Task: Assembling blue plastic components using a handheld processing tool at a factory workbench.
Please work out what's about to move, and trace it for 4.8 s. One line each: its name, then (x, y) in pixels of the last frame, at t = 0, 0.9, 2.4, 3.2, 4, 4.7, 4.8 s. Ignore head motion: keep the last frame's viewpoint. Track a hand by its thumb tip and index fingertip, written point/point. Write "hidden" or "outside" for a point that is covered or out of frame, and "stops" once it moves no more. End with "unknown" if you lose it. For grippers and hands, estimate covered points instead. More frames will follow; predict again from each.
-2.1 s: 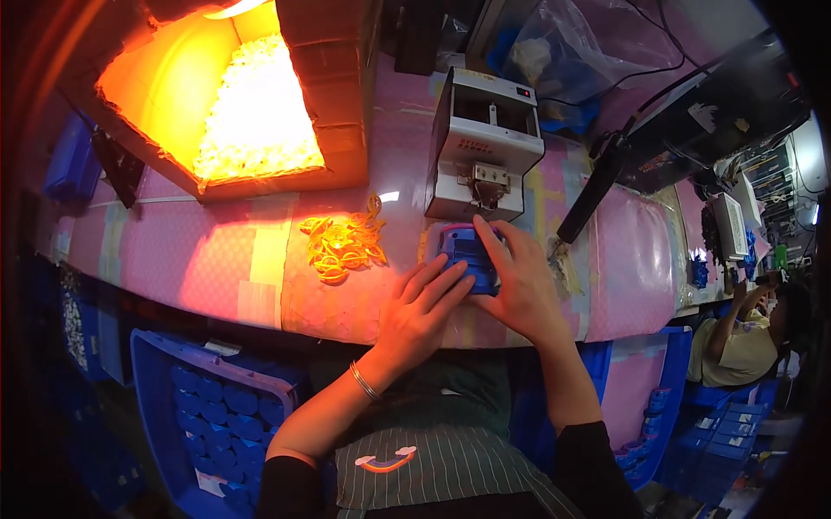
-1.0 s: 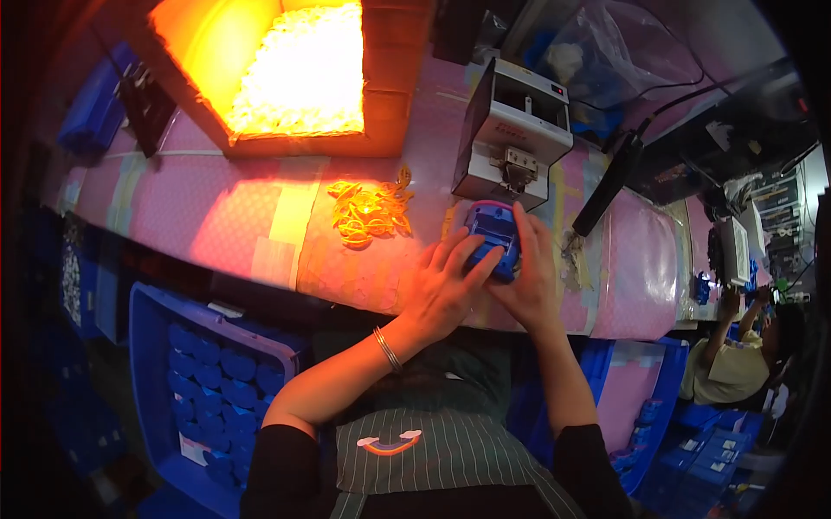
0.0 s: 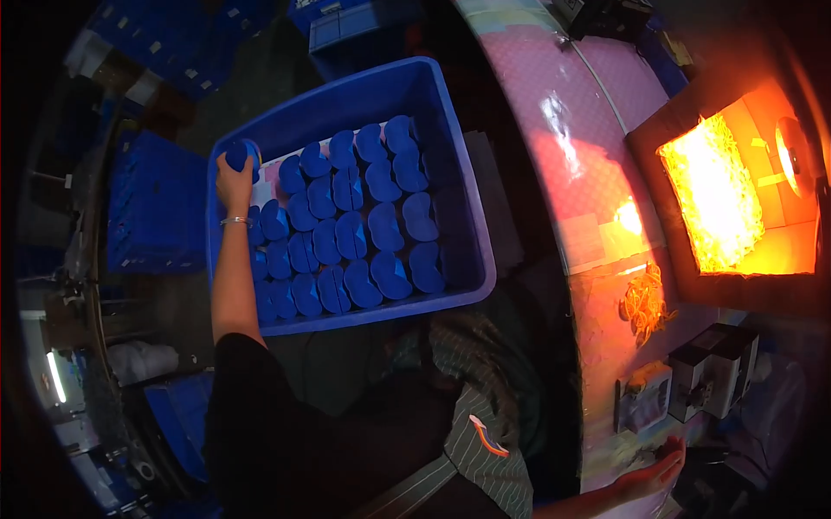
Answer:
blue plastic housing with purple insert: hidden outside (631, 467) (626, 477) (641, 439) (644, 401) (648, 404)
blue plastic half shell: hidden hidden hidden hidden hidden (636, 482) (622, 492)
left hand: (251, 155)/(225, 152) (413, 82)/(403, 54) (597, 247)/(595, 242) (639, 385)/(644, 385) (619, 436)/(672, 430) (615, 401)/(674, 373) (617, 407)/(672, 387)
right hand: (681, 454)/(685, 437) outside (615, 459)/(655, 473) (618, 469)/(651, 480) (642, 439)/(666, 434) (656, 463)/(675, 479) (674, 450)/(683, 468)

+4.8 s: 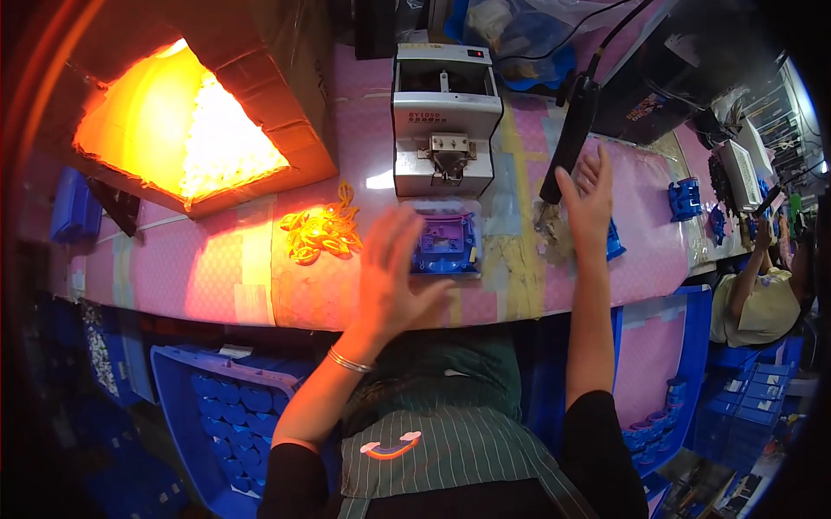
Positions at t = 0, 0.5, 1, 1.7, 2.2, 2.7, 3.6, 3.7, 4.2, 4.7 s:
blue plastic housing with purple insert: (444, 243) (446, 237) (449, 236) (433, 230) (429, 230) (430, 226) (442, 232) (438, 233) (425, 237) (441, 234)
black electric screwdriver: (570, 139) (579, 128) (490, 88) (476, 153) (469, 158) (480, 171) (455, 110) (446, 117) (431, 149) (503, 128)
left hand: (444, 278)/(417, 216) (451, 279)/(460, 244) (451, 276)/(462, 243) (451, 279)/(462, 246) (450, 280)/(460, 249) (451, 275)/(459, 247) (453, 278)/(464, 243) (452, 278)/(463, 244) (452, 282)/(461, 259) (450, 277)/(460, 244)
right hand: (559, 170)/(597, 147) (545, 124)/(569, 112) (449, 80)/(463, 73) (423, 165)/(437, 153) (421, 187)/(437, 150) (426, 184)/(443, 163) (413, 115)/(427, 97) (406, 120)/(420, 108) (381, 178)/(401, 139) (454, 124)/(474, 116)

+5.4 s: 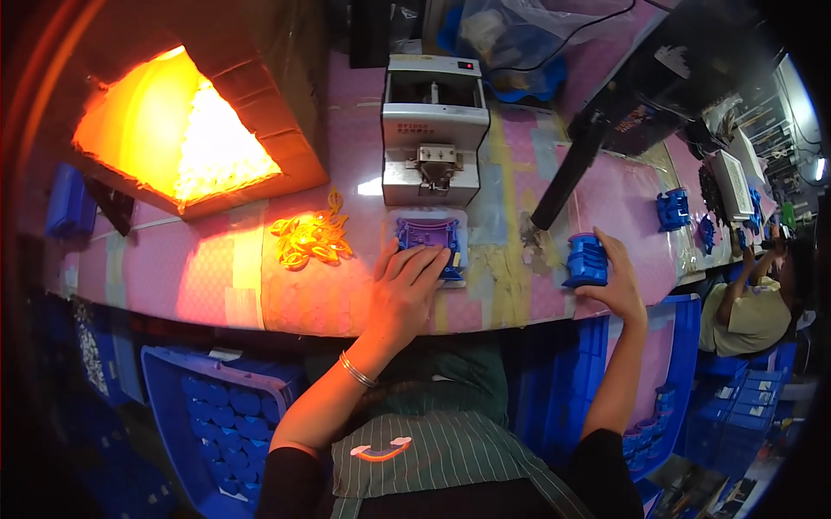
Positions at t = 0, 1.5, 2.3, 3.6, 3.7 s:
blue plastic housing with purple insert: (428, 243) (340, 330) (237, 492) hidden hidden
left hand: (436, 284)/(446, 252) (358, 369)/(321, 319) (236, 481)/(234, 500) (345, 215)/(336, 210) (345, 212)/(335, 205)
right hand: (575, 301)/(591, 233) (336, 293)/(337, 282) (419, 243)/(416, 228) (566, 264)/(571, 270) (565, 263)/(570, 269)

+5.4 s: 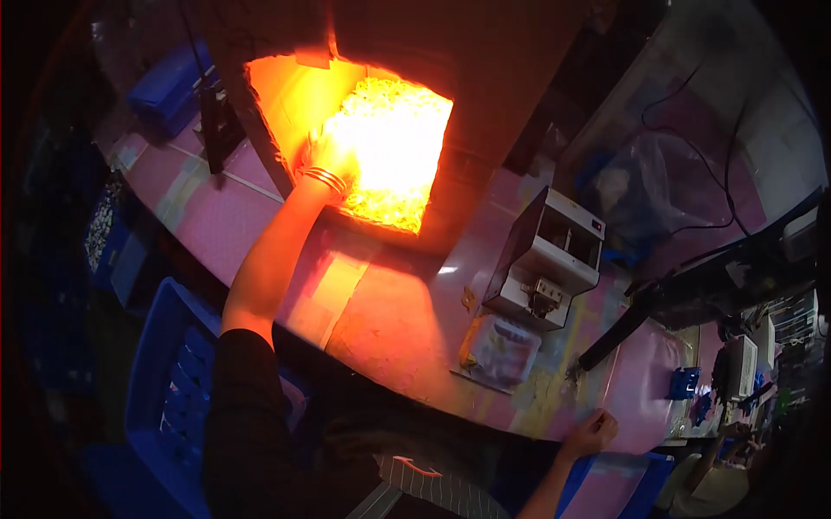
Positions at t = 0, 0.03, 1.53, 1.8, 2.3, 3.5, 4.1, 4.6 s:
bunch of yellow rings: hidden hidden hidden hidden (317, 218) (412, 294) stops
left hand: (363, 149)/(358, 140) (371, 149)/(365, 139) (580, 230)/(580, 212) (572, 278)/(581, 262) (326, 240)/(337, 235) (393, 154)/(388, 137) (344, 193)/(342, 178) (342, 186)/(344, 168)
right hand: (601, 411)/(601, 414) (602, 412)/(602, 414) (590, 404)/(590, 410) (586, 408)/(590, 411) (591, 408)/(590, 413) (619, 384)/(622, 384) (510, 126)/(529, 137) (535, 103)/(575, 126)

